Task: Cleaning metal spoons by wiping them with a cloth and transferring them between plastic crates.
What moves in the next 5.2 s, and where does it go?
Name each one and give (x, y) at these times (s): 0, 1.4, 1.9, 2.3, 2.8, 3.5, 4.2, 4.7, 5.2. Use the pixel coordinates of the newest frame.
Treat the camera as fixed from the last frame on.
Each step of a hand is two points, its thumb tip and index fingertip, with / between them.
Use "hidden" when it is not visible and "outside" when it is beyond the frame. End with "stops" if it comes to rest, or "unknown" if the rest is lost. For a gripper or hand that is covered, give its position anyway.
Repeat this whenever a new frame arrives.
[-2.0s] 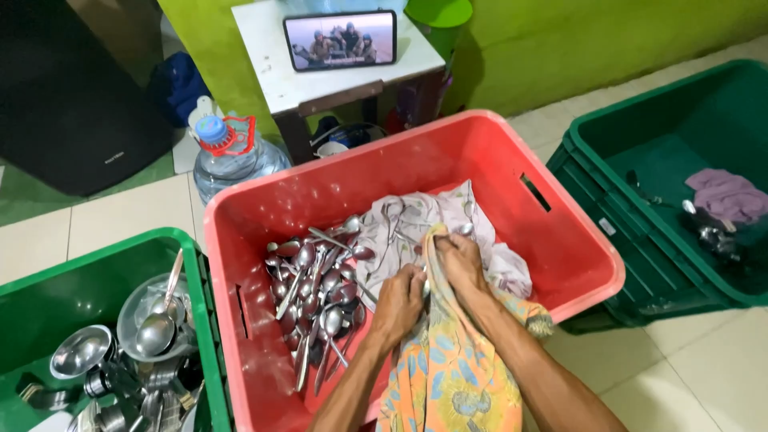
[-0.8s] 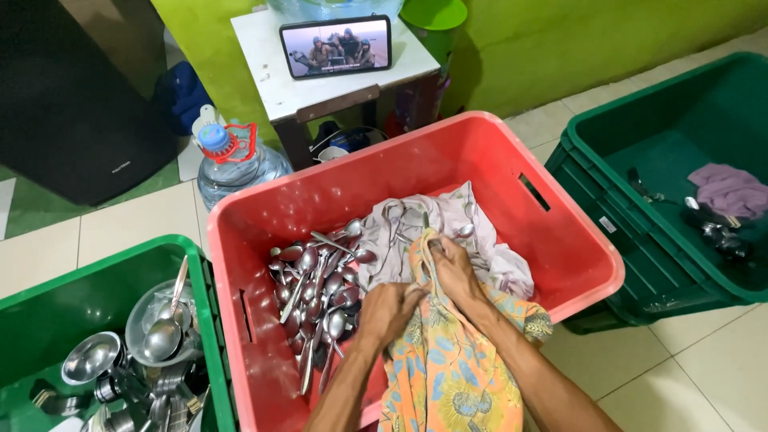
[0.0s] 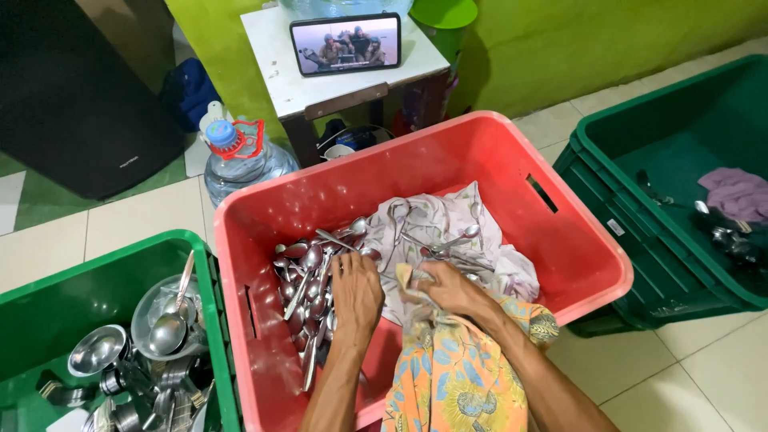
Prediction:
orange floral cloth: (461, 364) (456, 352) (459, 359) (457, 366) (457, 383) (461, 389) (461, 371) (465, 366) (457, 360)
metal spoon: hidden (402, 239) (417, 268) (389, 253) (320, 253) hidden hidden hidden hidden
metal spoon: hidden hidden hidden hidden (449, 273) (449, 273) (428, 274) (396, 232) (410, 274)
left hand: (371, 268)/(367, 267) (395, 268)/(407, 268) (414, 280)/(416, 277) (391, 252)/(380, 241) (327, 246)/(329, 253) (384, 271)/(381, 267) (424, 281)/(424, 287) (400, 267)/(402, 264) (405, 281)/(412, 288)
right hand: (417, 288)/(411, 285) (458, 238)/(443, 251) (417, 248)/(416, 262) (412, 274)/(414, 291) (434, 322)/(449, 324) (447, 325)/(458, 321) (444, 322)/(458, 320) (443, 263)/(443, 264) (421, 253)/(427, 246)

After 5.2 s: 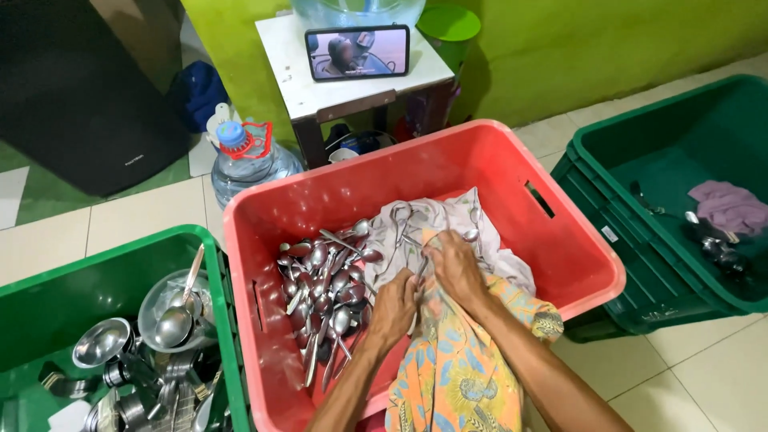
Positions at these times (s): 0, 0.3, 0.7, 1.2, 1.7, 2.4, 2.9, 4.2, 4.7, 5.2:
metal spoon: (420, 271) (407, 273) (410, 272) (416, 266) (434, 270) (439, 269) (436, 271) (402, 276) (422, 248) (390, 258)
left hand: (414, 279)/(419, 287) (402, 274)/(409, 281) (402, 277)/(409, 289) (404, 275)/(411, 287) (431, 283)/(436, 297) (428, 283)/(435, 295) (420, 271)/(428, 276) (389, 277)/(394, 274) (407, 267)/(417, 272) (387, 259)/(398, 280)
right hand: (429, 253)/(435, 247) (415, 276)/(412, 278) (425, 275)/(417, 271) (431, 262)/(423, 251) (438, 254)/(436, 245) (460, 233)/(451, 249) (446, 238)/(436, 245) (422, 276)/(425, 284) (430, 254)/(425, 254) (440, 253)/(433, 254)

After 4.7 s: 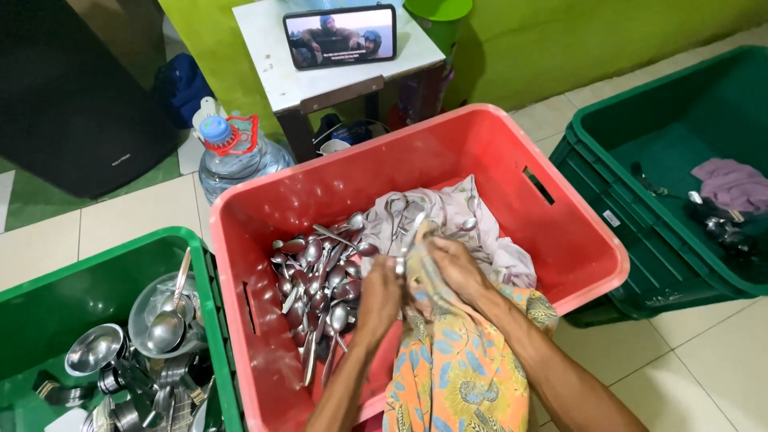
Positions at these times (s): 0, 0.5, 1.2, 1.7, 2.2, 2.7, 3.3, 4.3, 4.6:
orange floral cloth: (462, 353) (465, 354) (460, 360) (463, 363) (464, 360) (454, 361) (462, 376) (456, 339) (456, 344)
metal spoon: (408, 244) (372, 257) (373, 261) (374, 262) (369, 257) (420, 263) (329, 252) hidden hidden
metal spoon: hidden hidden hidden hidden hidden hidden (434, 274) (427, 271) (407, 244)
left hand: (395, 263)/(405, 266) (373, 255)/(387, 276) (351, 251)/(364, 258) (356, 244)/(374, 254) (366, 252)/(384, 254) (413, 293)/(413, 311) (349, 266)/(334, 261) (425, 287)/(418, 291) (397, 267)/(405, 269)
right hand: (419, 247)/(415, 247) (429, 245)/(423, 246) (398, 284)/(398, 295) (394, 279)/(397, 292) (400, 272)/(397, 275) (444, 229)/(443, 229) (472, 300)/(474, 292) (452, 250)/(453, 250) (449, 241)/(445, 226)

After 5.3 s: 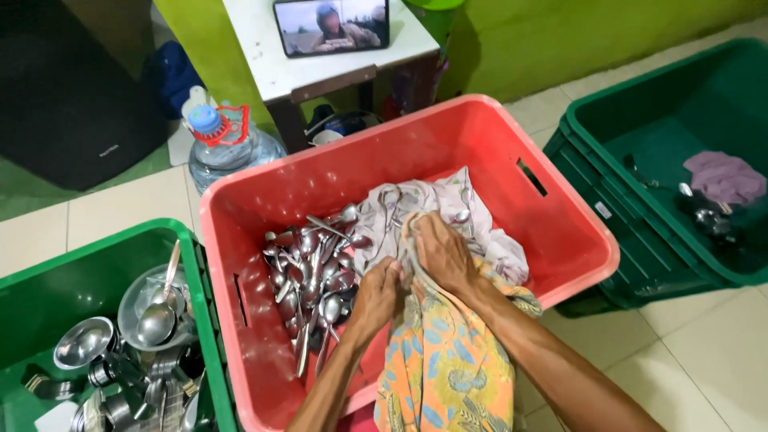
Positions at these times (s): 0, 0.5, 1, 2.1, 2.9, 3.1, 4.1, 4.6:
metal spoon: (403, 262) (402, 243) (418, 241) (413, 236) (376, 249) (410, 261) (397, 225) (365, 262)
left hand: (396, 266)/(403, 282) (387, 263)/(402, 270) (400, 264)/(411, 269) (413, 288)/(409, 285) (351, 242)/(360, 260) (399, 282)/(404, 280) (385, 260)/(390, 279) (352, 243)/(370, 243)
right hand: (417, 235)/(419, 231) (446, 218)/(442, 209) (430, 231)/(422, 223) (421, 228)/(420, 247) (400, 256)/(401, 263) (424, 222)/(427, 232) (397, 244)/(390, 244) (384, 282)/(387, 292)

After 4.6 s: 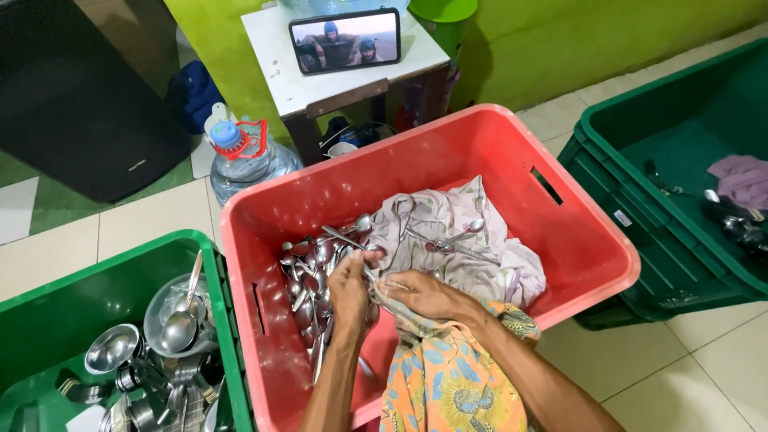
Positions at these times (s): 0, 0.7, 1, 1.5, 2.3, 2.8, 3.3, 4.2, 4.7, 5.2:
orange floral cloth: (455, 368) (451, 361) (451, 361) (449, 365) (464, 357) (467, 378) (470, 350) (457, 354) (460, 353) (460, 360)
metal spoon: (371, 275) (358, 249) (344, 243) (388, 272) (297, 264) hidden hidden hidden hidden hidden
metal spoon: hidden hidden hidden hidden (430, 270) (430, 270) (435, 274) (415, 226) (426, 266) (409, 262)
left hand: (359, 255)/(377, 255) (379, 260)/(384, 262) (347, 255)/(365, 258) (382, 282)/(390, 282) (305, 281)/(300, 265) (377, 279)/(373, 279) (426, 277)/(421, 273) (405, 261)/(411, 259) (424, 276)/(428, 285) (409, 270)/(418, 274)
right hand: (390, 295)/(393, 304) (390, 257)/(397, 273) (403, 252)/(402, 264) (403, 269)/(389, 261) (488, 234)/(491, 229) (474, 287)/(481, 281) (467, 280)/(468, 278) (417, 249)/(409, 237) (453, 232)/(442, 234) (430, 253)/(423, 254)

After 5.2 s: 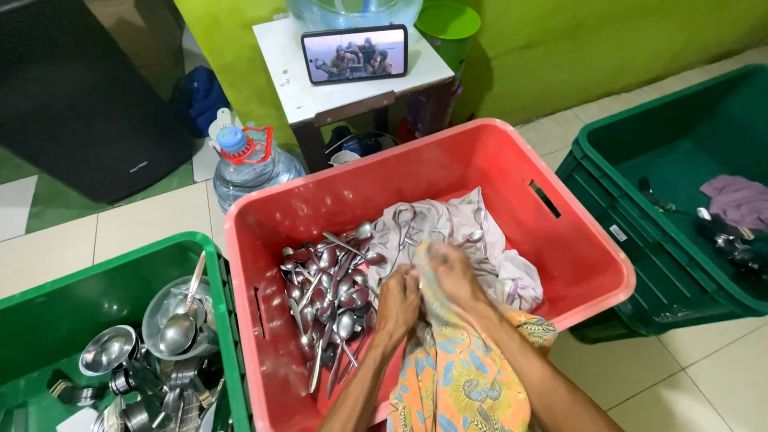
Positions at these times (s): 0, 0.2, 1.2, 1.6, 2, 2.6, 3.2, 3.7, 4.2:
metal spoon: (413, 266) (416, 238) (418, 289) (418, 275) (421, 258) (410, 251) (416, 260) (437, 252) (410, 260)
left hand: (412, 275)/(420, 279) (405, 269)/(412, 272) (400, 303)/(403, 309) (419, 281)/(431, 299) (411, 269)/(426, 288) (404, 267)/(419, 285) (418, 278)/(428, 301) (427, 301)/(426, 279) (403, 266)/(410, 256)
right hand: (432, 259)/(425, 260) (420, 264)/(413, 260) (442, 255)/(438, 250) (421, 266)/(427, 255) (425, 237)/(414, 246) (433, 258)/(441, 226) (418, 251)/(410, 250) (435, 238)/(427, 243) (408, 276)/(417, 288)

